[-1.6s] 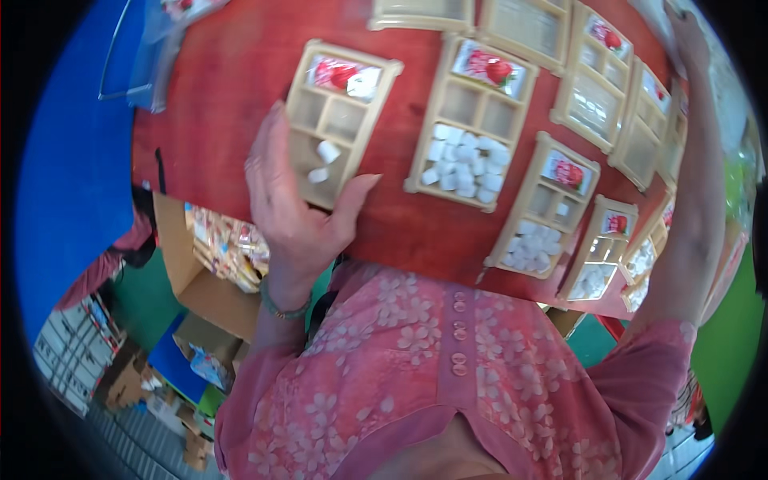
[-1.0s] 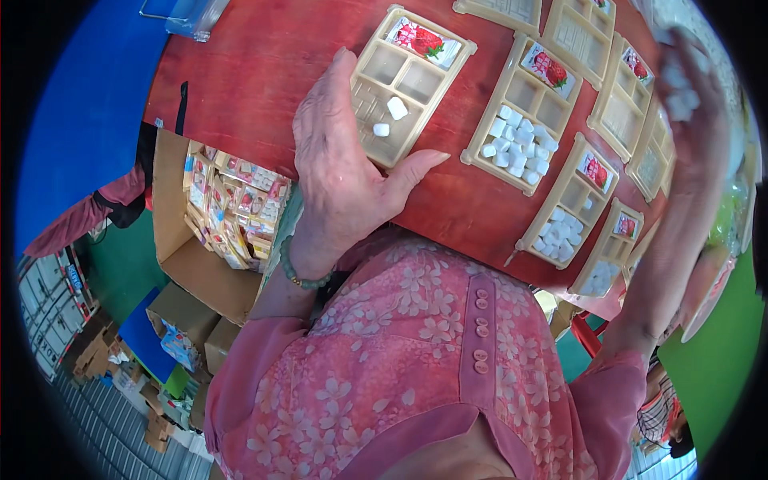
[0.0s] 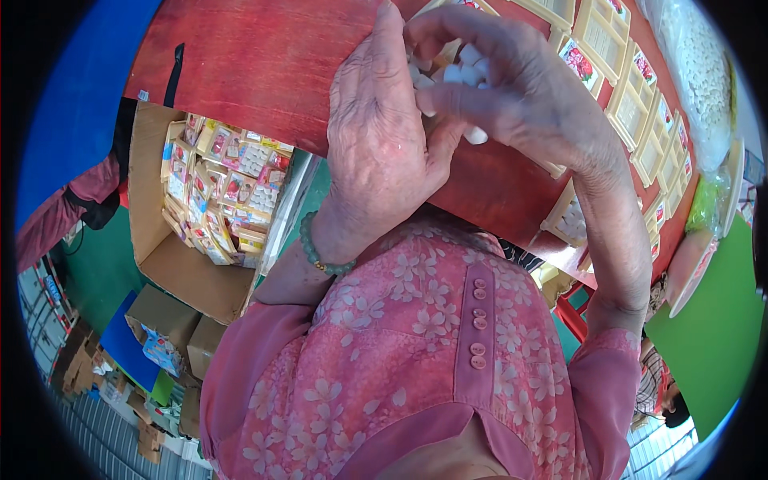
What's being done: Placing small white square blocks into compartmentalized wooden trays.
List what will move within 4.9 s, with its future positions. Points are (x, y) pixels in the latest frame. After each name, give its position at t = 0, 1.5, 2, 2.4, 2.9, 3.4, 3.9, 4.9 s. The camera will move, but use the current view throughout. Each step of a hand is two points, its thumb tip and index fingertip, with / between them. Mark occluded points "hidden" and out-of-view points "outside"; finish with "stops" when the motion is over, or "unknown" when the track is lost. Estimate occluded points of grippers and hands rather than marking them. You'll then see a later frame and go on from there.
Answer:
handful of white blocks: (462, 70) (428, 92) stops
small white block: (475, 134) (385, 132) (385, 132) (381, 133) (421, 60) hidden hidden hidden
left hand: (440, 115)/(390, 7) (425, 143)/(405, 24) (397, 133)/(370, 101) (397, 135)/(377, 123) (408, 74)/(404, 59) (471, 147)/(479, 62) (465, 172)/(449, 72) (462, 172)/(415, 50)
right hand: (417, 80)/(421, 64) (473, 181)/(475, 160) (464, 103)/(471, 85) (440, 57)/(442, 43) (481, 73)/(480, 52) (529, 85)/(532, 67) (600, 19)/(594, 16) (680, 48)/(690, 54)

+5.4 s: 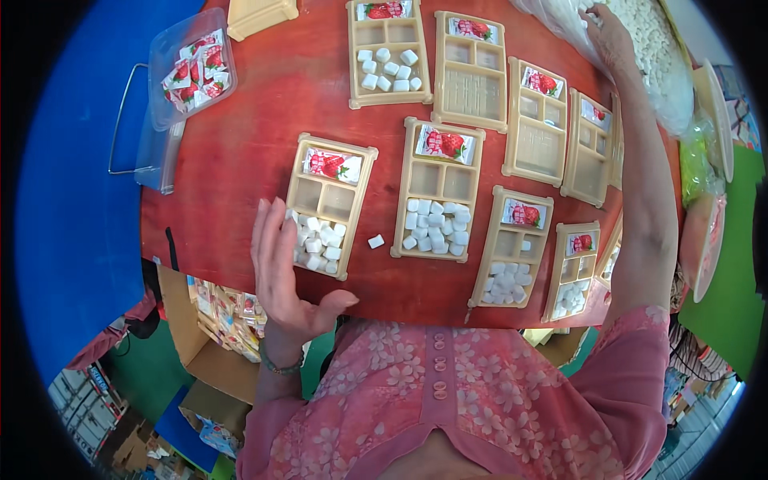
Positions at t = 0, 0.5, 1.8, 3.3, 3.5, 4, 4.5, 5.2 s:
handful of white blocks: hidden (604, 32) (391, 41) (363, 56) stops
few small white blocks: hidden hidden (427, 105) (427, 105) (427, 105) (416, 104) (451, 65) hidden
beige compartment tray: (389, 50) (389, 50) (389, 50) (389, 50) (385, 54) (376, 47) (371, 34) (371, 34)
left hand: (354, 285)/(282, 214) (374, 111)/(355, 29) (406, 93)/(397, 27) (392, 96)/(392, 32) (378, 99)/(381, 16) (334, 83)/(334, 52) (325, 63)/(323, 55) (491, 71)/(486, 61)
right hand: (581, 14)/(592, 12) outside (387, 22)/(388, 23) (475, 79)/(477, 58) (448, 98)/(450, 81) (407, 113)/(420, 99) (452, 74)/(456, 65) (496, 133)/(496, 122)

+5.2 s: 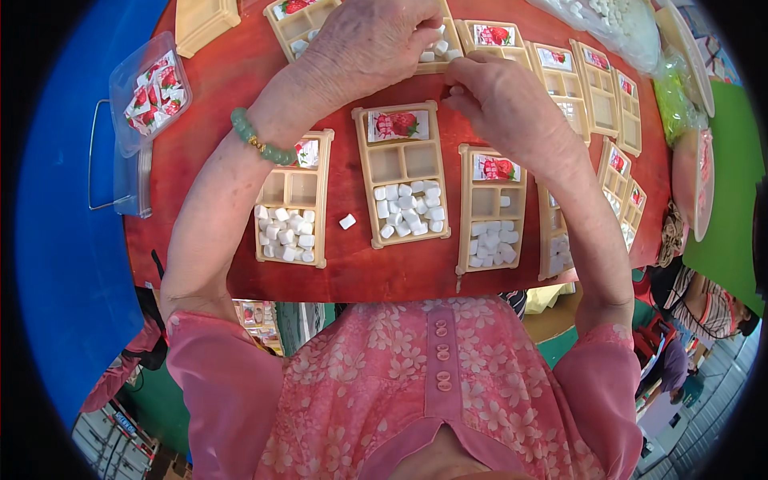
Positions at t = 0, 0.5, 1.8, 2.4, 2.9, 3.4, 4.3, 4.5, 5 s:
handful of white blocks: hidden hidden hidden (430, 6) (426, 30) stops
small white block: hidden hidden hidden (421, 80) (421, 80) (421, 80) (487, 78) (510, 67) (503, 91)
left hand: (433, 30)/(426, 21) (411, 65)/(415, 31) (410, 61)/(437, 3) (408, 62)/(418, 15) (410, 59)/(424, 10) (410, 47)/(427, 24) (461, 68)/(465, 62) (499, 67)/(513, 52) (489, 125)/(504, 31)
right hand: (454, 93)/(453, 82) (473, 6)/outside outside outside outside (557, 10)/(559, 36) outside outside outside

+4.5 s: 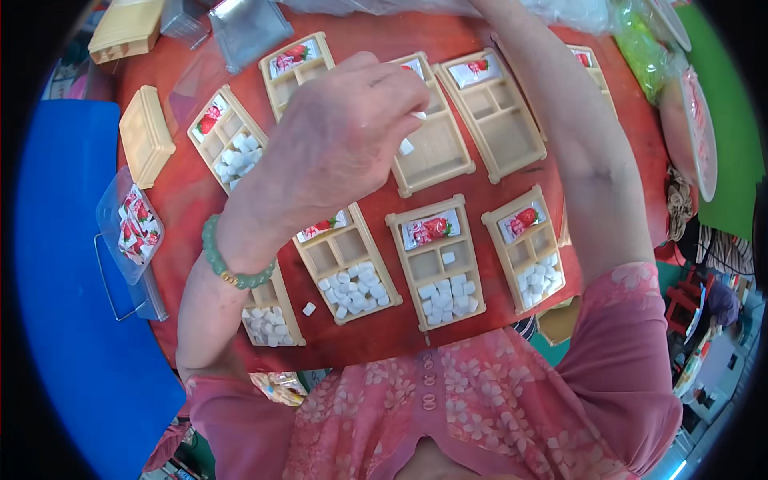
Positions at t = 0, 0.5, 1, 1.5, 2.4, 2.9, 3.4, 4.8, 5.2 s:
handful of white blocks: hidden hidden (472, 84) (430, 126) (443, 151) stops
small white block: (419, 115) (434, 132) (434, 132) hidden hidden hidden hidden hidden hidden
left hand: (402, 125)/(406, 106) (424, 178)/(406, 71) (426, 184)/(404, 67) (440, 189)/(424, 69) (437, 185)/(451, 85) (434, 189)/(453, 106) (437, 158)/(431, 124) (423, 182)/(447, 116) (422, 200)/(439, 142)
right hand: outside outside (427, 20)/(431, 30) (414, 72)/(411, 77) (495, 77)/(489, 79) (504, 143)/(504, 128) (482, 131)/(482, 122) (479, 81)/(477, 73) outside

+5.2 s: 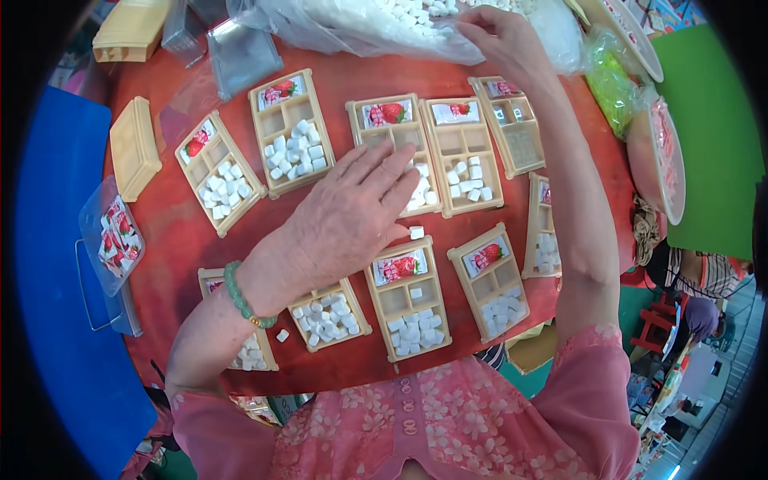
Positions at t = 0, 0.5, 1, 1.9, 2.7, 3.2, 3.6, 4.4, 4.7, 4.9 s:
handful of white blocks: hidden hidden hidden (499, 163) (493, 165) (484, 173) stops
pair of small white blocks: hidden hidden hidden (504, 207) (504, 207) (504, 207) (504, 207) (505, 193) (488, 165) hidden
left hand: (393, 229)/(410, 175) (393, 218)/(420, 175) (388, 215)/(424, 169) (407, 189)/(428, 150) (428, 142)/(427, 132) (438, 158)/(438, 144) (438, 163)/(437, 151) (495, 145)/(480, 144) (474, 159)/(473, 151) (472, 156)/(472, 146)
right hand: (456, 29)/(461, 29) (382, 14)/(409, 6) outside (474, 169)/(472, 150) (494, 162)/(497, 145) (504, 154)/(500, 144) (522, 164)/(518, 154) (509, 196)/(510, 188) (495, 175)/(499, 165) (486, 178)/(491, 169)

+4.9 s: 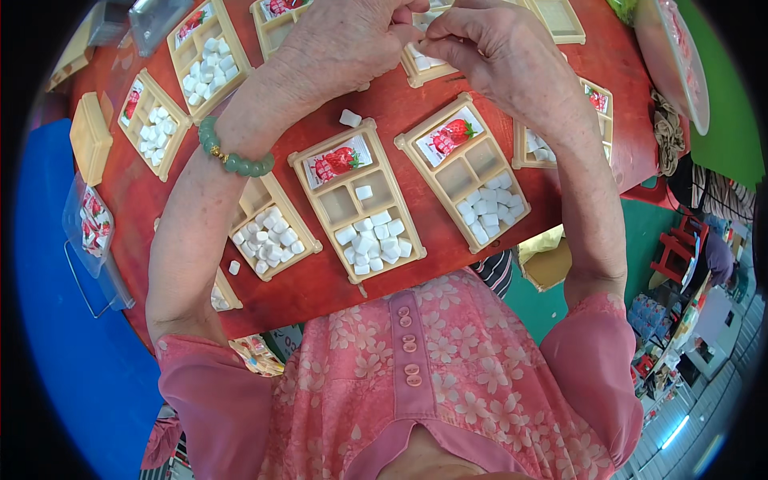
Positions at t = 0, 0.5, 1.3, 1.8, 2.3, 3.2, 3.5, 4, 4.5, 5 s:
small white block: (350, 118) (350, 118) (350, 118) (350, 118) (350, 118) (350, 118) (374, 114) hidden hidden hidden
left hand: (414, 25)/(413, 14) (421, 35)/(418, 22) (364, 85)/(363, 71) (360, 72)/(368, 53) (376, 80)/(366, 71) (340, 111)/(346, 98) (356, 114)/(375, 101) (426, 50)/(433, 41) (500, 32)/outside (478, 45)/(490, 17)
right hand: (440, 49)/(446, 39) (488, 15)/(493, 18) (509, 8)/(517, 9) (482, 18)/(486, 11) (450, 25)/(445, 16) (463, 17)/(467, 13) (512, 12)/(509, 4) (551, 4)/(546, 2) outside outside

